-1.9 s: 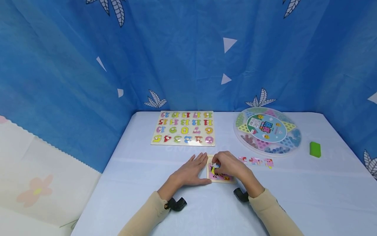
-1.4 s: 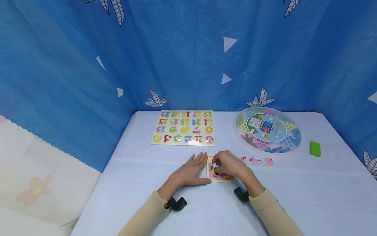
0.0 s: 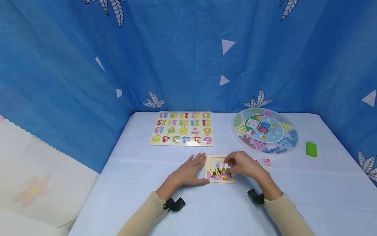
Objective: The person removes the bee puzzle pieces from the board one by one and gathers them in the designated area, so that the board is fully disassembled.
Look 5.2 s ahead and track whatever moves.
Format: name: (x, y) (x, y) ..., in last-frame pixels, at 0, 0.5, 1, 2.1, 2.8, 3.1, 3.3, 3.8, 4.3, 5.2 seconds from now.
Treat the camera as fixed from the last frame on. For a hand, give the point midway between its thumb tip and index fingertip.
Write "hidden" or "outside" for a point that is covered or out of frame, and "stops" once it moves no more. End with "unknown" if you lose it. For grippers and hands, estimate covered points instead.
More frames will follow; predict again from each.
pink puzzle piece with bee tail stripe: (224, 166) (234, 168) (241, 171) (243, 172) (243, 171) (243, 171) (243, 172) (243, 172) hidden hidden
right hand: (225, 170) (235, 172) (243, 174) (245, 176) (245, 175) (245, 175) (245, 176) (239, 176) (226, 174) (218, 171)

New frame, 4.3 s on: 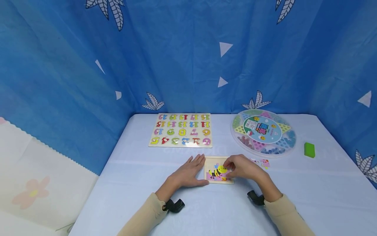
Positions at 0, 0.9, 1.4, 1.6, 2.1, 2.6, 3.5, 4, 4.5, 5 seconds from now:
puzzle piece with bee wings and body: (218, 170) (218, 169) (218, 169) (218, 168) (218, 168) (219, 168) (222, 169) (225, 170) (232, 170) (241, 171)
right hand: (225, 174) (217, 172) (217, 171) (217, 171) (217, 170) (218, 169) (221, 171) (226, 172) (233, 172) (243, 173)

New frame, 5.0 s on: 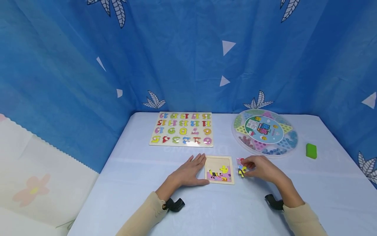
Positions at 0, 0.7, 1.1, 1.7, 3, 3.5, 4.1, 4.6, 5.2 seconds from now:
puzzle piece with bee wings and body: (242, 171) (255, 172) (257, 174) (257, 174) (256, 174) hidden hidden hidden hidden
right hand: (244, 173) (256, 174) (258, 176) (258, 176) (253, 175) (242, 174) (232, 173) (226, 173) (226, 173)

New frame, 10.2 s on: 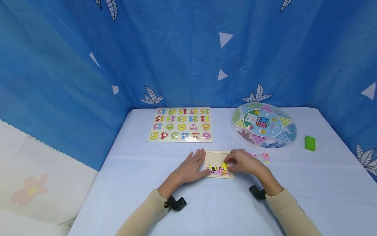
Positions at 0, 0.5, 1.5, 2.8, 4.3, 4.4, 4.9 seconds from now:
puzzle piece with yellow bee face: (226, 166) (231, 164) (257, 167) (269, 168) stops
right hand: (226, 169) (233, 167) (258, 170) (269, 172) (210, 173) stops

